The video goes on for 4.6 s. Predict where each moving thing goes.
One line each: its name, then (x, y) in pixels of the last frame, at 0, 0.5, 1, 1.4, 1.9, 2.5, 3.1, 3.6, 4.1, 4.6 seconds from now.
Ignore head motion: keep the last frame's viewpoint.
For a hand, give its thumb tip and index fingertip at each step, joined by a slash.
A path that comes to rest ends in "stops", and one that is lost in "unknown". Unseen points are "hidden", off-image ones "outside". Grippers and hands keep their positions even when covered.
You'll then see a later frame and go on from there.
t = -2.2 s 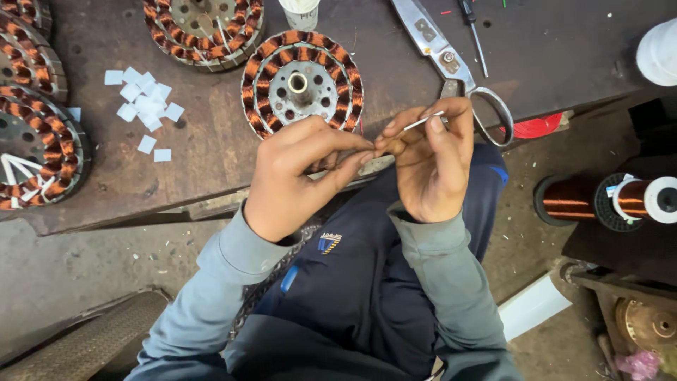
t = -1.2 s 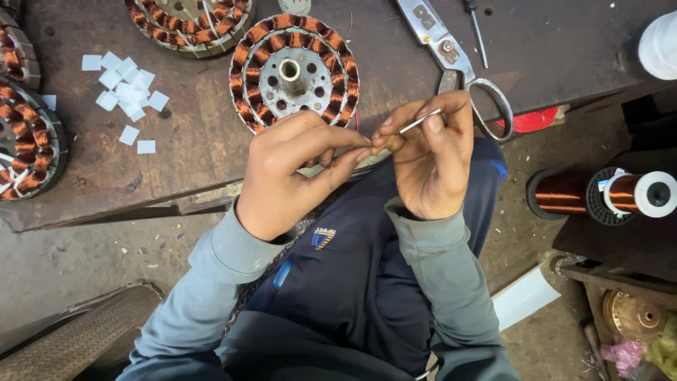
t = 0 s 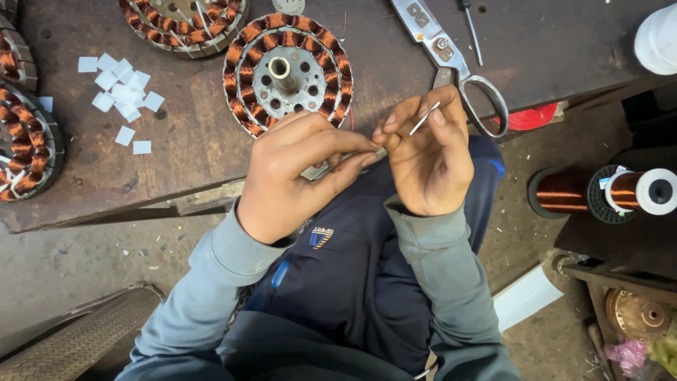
short white insulating sleeve: (424, 119) (426, 119) (428, 120) (427, 121) (406, 130) (400, 132) (432, 127) (408, 140) (385, 146) hidden
left hand: (366, 161)/(366, 145) (368, 162)/(366, 146) (368, 162)/(368, 147) (367, 161)/(367, 146) (364, 151)/(364, 139) (360, 153)/(358, 140) (369, 163)/(363, 149) (367, 156)/(362, 144) (359, 155)/(360, 137) (301, 146)/(293, 134)
right hand: (439, 113)/(426, 119) (440, 115)/(427, 119) (442, 116)/(429, 121) (441, 117)/(429, 120) (418, 132)/(424, 128) (412, 134)/(419, 126) (414, 139)/(463, 124) (400, 143)/(459, 128) (381, 151)/(414, 131) (366, 116)/(383, 126)

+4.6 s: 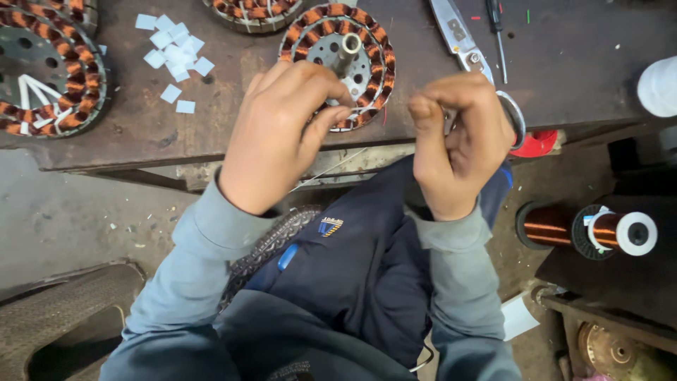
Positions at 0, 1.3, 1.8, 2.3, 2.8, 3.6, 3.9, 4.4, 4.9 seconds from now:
left hand: (347, 112)/(343, 99) (321, 91)/(318, 81) (326, 100)/(324, 89) (319, 96)/(320, 83) (316, 115)/(315, 105) (314, 121)/(306, 101) (315, 118)/(309, 105) (319, 123)/(320, 108) (312, 103)/(316, 96)
right hand: (414, 91)/(428, 103) (365, 116)/(366, 105) (359, 123)/(355, 116) (405, 82)/(400, 90) (397, 98)/(404, 102) (388, 103)/(406, 102) (384, 102)/(395, 98) (399, 94)/(402, 92) unknown

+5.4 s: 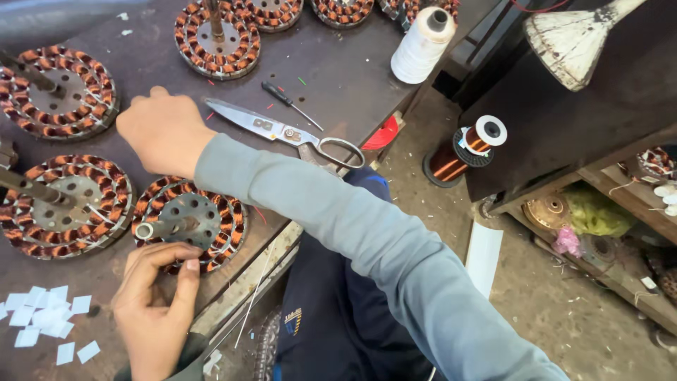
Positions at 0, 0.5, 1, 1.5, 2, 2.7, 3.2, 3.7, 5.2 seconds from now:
short white insulating sleeve: hidden hidden hidden (252, 172) (240, 195) (230, 228) (269, 226) (267, 217) (257, 217)
left hand: (192, 261)/(189, 253) (194, 255)/(188, 246) (194, 262)/(184, 253) (157, 276)/(146, 267) (185, 263)/(175, 252) (199, 264)/(193, 255) (194, 265)/(189, 256) stops
right hand: (154, 145)/(142, 132) (160, 143)/(153, 138) (172, 153)/(166, 138) (252, 174)/(258, 169) (242, 198)/(249, 188) (234, 231)/(245, 220) (275, 227)/(282, 215) (282, 210)/(285, 214) (267, 213)/(275, 215)

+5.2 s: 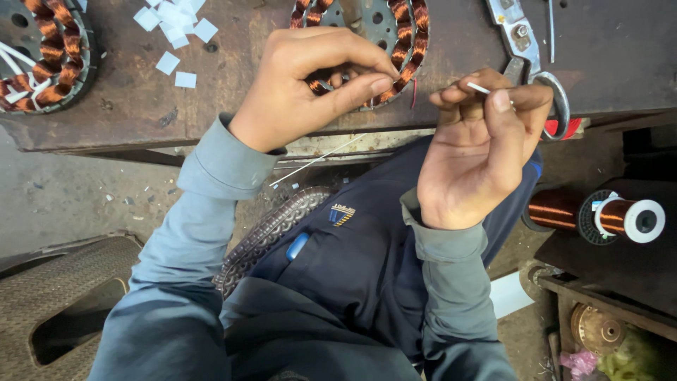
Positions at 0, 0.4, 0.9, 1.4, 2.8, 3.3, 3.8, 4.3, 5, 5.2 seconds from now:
short white insulating sleeve: (482, 90) (481, 91) (485, 90) (472, 97) (472, 100) (473, 100) (469, 94) (474, 80) (475, 95) (472, 94)
right hand: (503, 96)/(501, 107) (492, 96)/(500, 103) (510, 97)/(511, 102) (497, 100)/(497, 110) (493, 104)/(496, 113) (494, 103)/(497, 112) (495, 98)/(493, 106) (485, 96)/(492, 88) (495, 94)/(493, 106) (487, 95)/(492, 102)

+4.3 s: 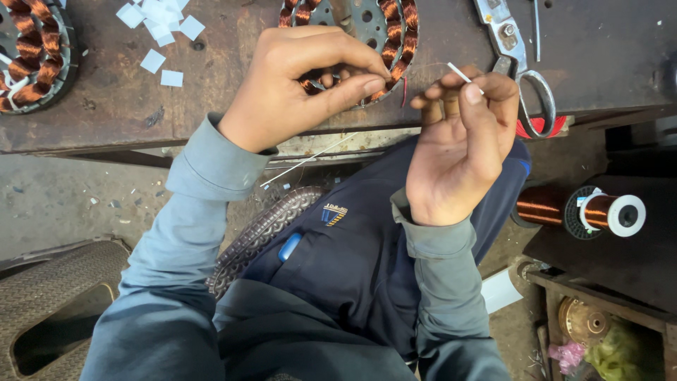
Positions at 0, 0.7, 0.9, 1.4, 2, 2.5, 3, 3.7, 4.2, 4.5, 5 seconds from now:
short white insulating sleeve: (464, 77) (465, 93) (462, 91) (432, 90) (401, 90) (395, 85) hidden hidden (360, 63) stops
left hand: (373, 85)/(373, 76) (377, 89)/(370, 79) (377, 88)/(370, 79) (372, 88)/(369, 79) (368, 88)/(368, 77) (374, 85)/(366, 74) (356, 82)/(364, 57) (345, 71)/(339, 57) (348, 75)/(335, 61) (347, 78)/(336, 61) (349, 85)/(339, 67)
right hand: (475, 93)/(481, 85) (485, 92)/(483, 104) (477, 92)/(482, 100) (441, 92)/(457, 100) (402, 99)/(423, 104) (434, 91)/(438, 93) (372, 38)/(385, 45) (370, 86)/(371, 66) (373, 79)/(370, 58) (378, 75)/(377, 57) (372, 76)/(371, 60)

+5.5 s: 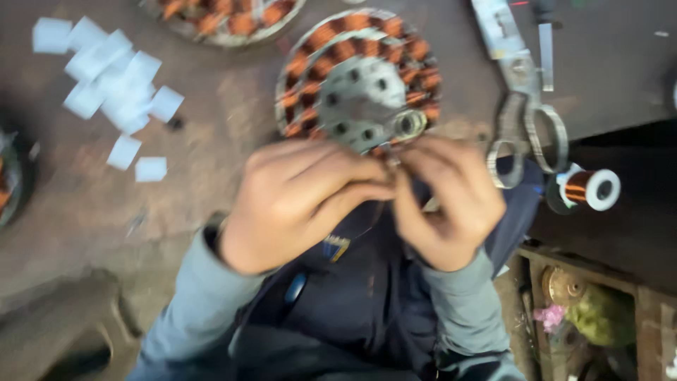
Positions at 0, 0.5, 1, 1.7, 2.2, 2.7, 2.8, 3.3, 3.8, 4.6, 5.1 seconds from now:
left hand: (378, 195)/(372, 174) (364, 174)/(360, 161) (395, 198)/(392, 183) (400, 219)/(441, 188) (394, 228)/(431, 193) (400, 234)/(430, 204) (401, 239)/(432, 209) (396, 237)/(430, 206) (393, 230)/(431, 197) (397, 234)/(438, 211) (397, 230)/(440, 211)
right hand: (395, 164)/(406, 146) (414, 178)/(429, 161) (427, 184)/(437, 175) (429, 182)/(441, 172) (424, 212)/(441, 209) (426, 236)/(438, 235) (424, 235)/(439, 232) (417, 232)/(431, 227) (417, 229)/(439, 221) (416, 202)/(438, 186) (418, 203)/(438, 199)

